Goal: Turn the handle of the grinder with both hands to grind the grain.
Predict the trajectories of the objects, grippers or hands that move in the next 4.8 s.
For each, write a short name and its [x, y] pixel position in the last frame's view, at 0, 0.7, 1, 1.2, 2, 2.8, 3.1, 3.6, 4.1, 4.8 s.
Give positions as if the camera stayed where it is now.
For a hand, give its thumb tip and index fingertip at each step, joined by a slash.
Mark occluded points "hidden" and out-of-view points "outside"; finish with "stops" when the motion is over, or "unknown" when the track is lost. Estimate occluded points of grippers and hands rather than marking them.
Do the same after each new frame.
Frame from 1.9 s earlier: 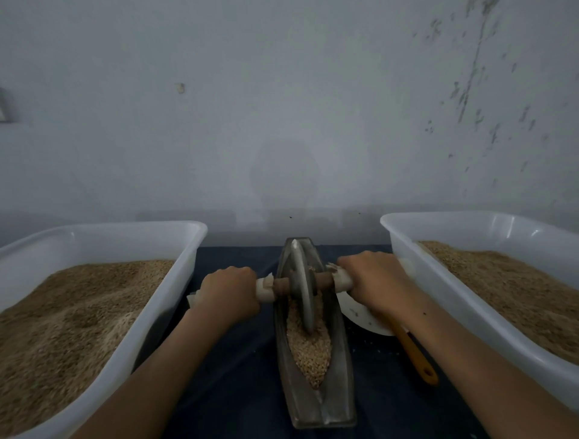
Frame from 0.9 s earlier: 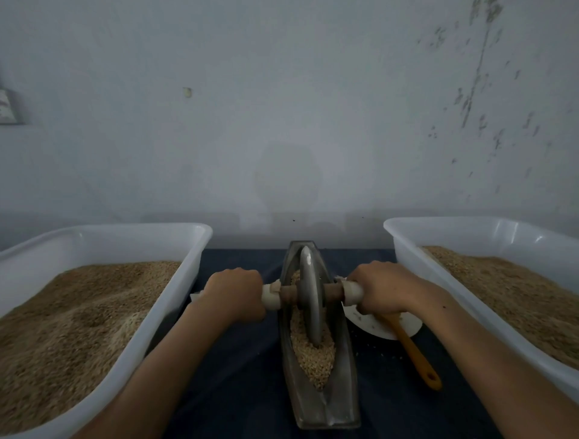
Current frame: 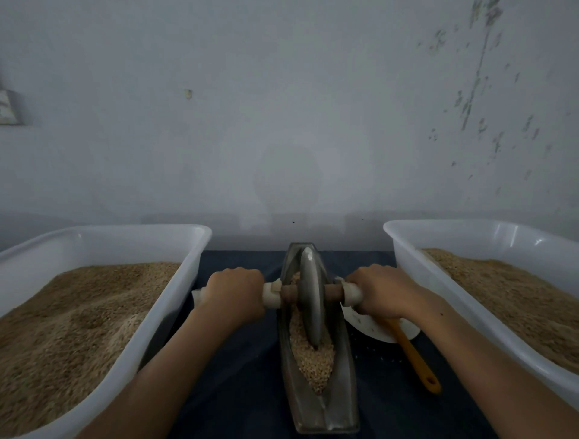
left hand: [260, 297]/[256, 289] [259, 304]/[254, 294] [264, 285]/[260, 278] [260, 299]/[255, 290] [258, 304]/[254, 295] [258, 304]/[254, 297] [262, 296]/[258, 290] [259, 304]/[253, 297] [262, 293]/[257, 287] [263, 284]/[260, 276]
right hand: [353, 302]/[349, 300] [354, 305]/[347, 300] [348, 281]/[348, 281] [353, 295]/[349, 294] [355, 302]/[349, 298] [355, 301]/[350, 297] [349, 282]/[346, 281] [356, 303]/[349, 299] [349, 285]/[347, 285] [351, 288]/[348, 288]

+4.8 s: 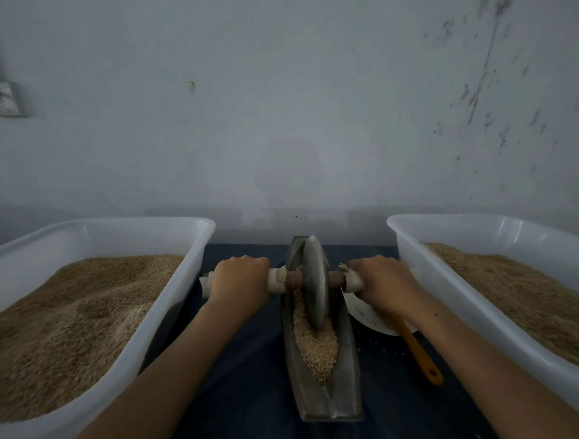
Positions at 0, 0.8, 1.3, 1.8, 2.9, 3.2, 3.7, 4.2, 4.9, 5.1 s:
left hand: [267, 277]/[264, 268] [265, 288]/[260, 282] [267, 278]/[260, 275] [262, 296]/[257, 288] [267, 278]/[260, 271] [260, 304]/[255, 290] [265, 284]/[259, 279] [265, 281]/[259, 279] [260, 296]/[256, 288] [266, 277]/[261, 272]
right hand: [354, 281]/[351, 282] [351, 277]/[350, 277] [351, 275]/[351, 277] [359, 303]/[352, 291] [351, 273]/[352, 273] [359, 304]/[351, 294] [350, 282]/[353, 282] [352, 281]/[355, 282] [358, 296]/[353, 292] [352, 276]/[352, 278]

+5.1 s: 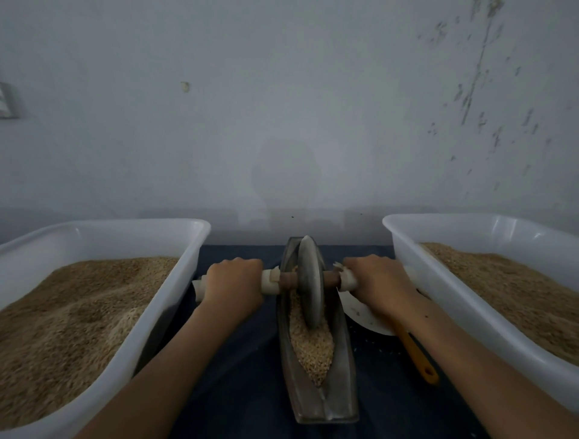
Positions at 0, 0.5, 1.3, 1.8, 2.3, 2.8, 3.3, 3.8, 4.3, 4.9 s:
left hand: [262, 278]/[257, 273] [257, 305]/[252, 294] [257, 306]/[252, 295] [255, 303]/[252, 292] [262, 274]/[257, 268] [257, 299]/[253, 287] [257, 299]/[255, 286] [264, 274]/[257, 271] [257, 298]/[250, 288] [257, 303]/[252, 290]
right hand: [348, 277]/[348, 278] [353, 294]/[345, 289] [352, 286]/[346, 284] [355, 298]/[345, 290] [351, 278]/[349, 279] [354, 291]/[349, 289] [356, 301]/[348, 292] [347, 271]/[349, 274] [353, 305]/[347, 293] [357, 306]/[346, 293]

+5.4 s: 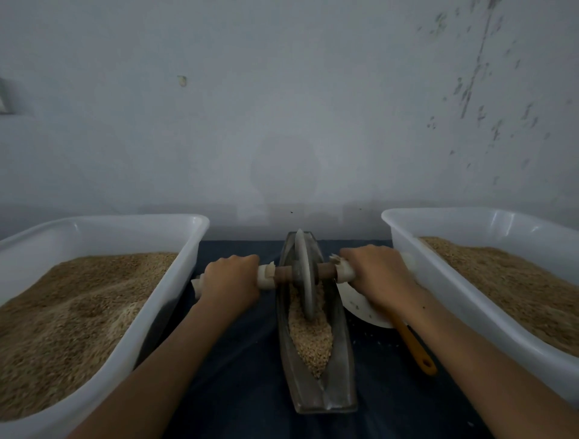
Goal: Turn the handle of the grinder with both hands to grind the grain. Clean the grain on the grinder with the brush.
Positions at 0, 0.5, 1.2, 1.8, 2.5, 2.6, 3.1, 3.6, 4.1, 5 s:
metal grinding wheel with handles: [305, 272] [304, 281] [305, 280] [304, 279] [303, 270] [301, 260] [297, 239] [296, 236] [293, 233] [293, 231]
orange-handled brush: [403, 330] [403, 330] [403, 330] [392, 317] [391, 283] [387, 278] [373, 264] [336, 251] [323, 251] [326, 256]
left hand: [262, 276]/[255, 271] [260, 302]/[252, 289] [269, 301]/[263, 270] [260, 295]/[250, 279] [262, 290]/[252, 284] [263, 282]/[252, 278] [258, 267]/[246, 265] [257, 263]/[245, 259] [252, 261]/[242, 255] [256, 261]/[244, 251]
right hand: [344, 267]/[346, 269] [345, 283]/[343, 274] [358, 293]/[346, 266] [387, 312]/[381, 287] [388, 300]/[370, 279] [382, 292]/[366, 282] [357, 270]/[350, 267] [325, 249]/[316, 243] [316, 250]/[319, 264] [322, 245]/[332, 273]

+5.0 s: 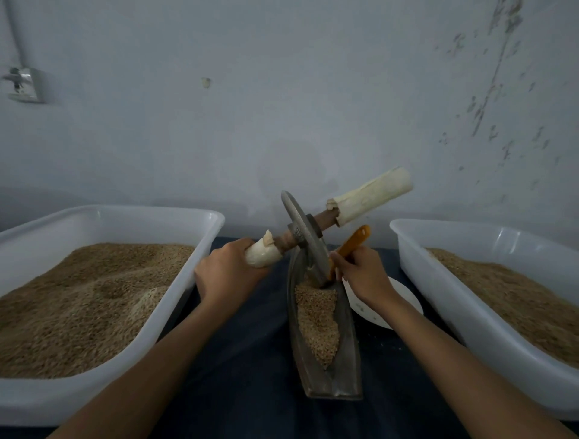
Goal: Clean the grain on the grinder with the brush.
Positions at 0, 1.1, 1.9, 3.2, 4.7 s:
metal grinding wheel with handles: [306, 232] [306, 231] [306, 230] [306, 234] [313, 255]
orange-handled brush: [337, 258] [364, 275] [355, 271] [368, 270] [396, 329]
left hand: [270, 258]/[258, 248] [269, 260]/[259, 250] [269, 260]/[259, 247] [269, 265]/[259, 257] [277, 274]/[264, 274]
right hand: [332, 248]/[340, 275] [367, 250]/[362, 268] [356, 244]/[356, 267] [373, 244]/[371, 271] [409, 323]/[386, 299]

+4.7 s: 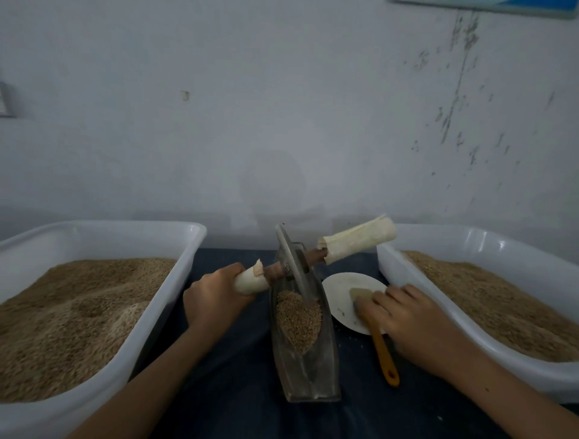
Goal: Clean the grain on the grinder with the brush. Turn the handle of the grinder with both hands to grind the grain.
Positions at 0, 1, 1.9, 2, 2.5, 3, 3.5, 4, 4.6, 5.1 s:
metal grinding wheel with handles: [294, 263] [298, 285] [294, 289] [296, 289] [297, 288] [298, 286] [297, 283] [297, 294] [298, 290] [297, 282]
left hand: [259, 284]/[246, 284] [254, 291]/[246, 288] [261, 298]/[258, 287] [264, 295]/[261, 283] [263, 294]/[259, 282] [261, 290]/[260, 281] [261, 284]/[256, 277] [253, 306]/[252, 292] [253, 299]/[252, 287] [260, 278]/[255, 273]
right hand: [386, 324]/[364, 302] [334, 284]/[327, 279] [328, 282]/[318, 270] [324, 284]/[314, 271] [327, 286]/[322, 273] [336, 289]/[327, 279] [327, 278]/[324, 271] [335, 295]/[323, 288] [334, 294]/[323, 287] [327, 278]/[324, 273]

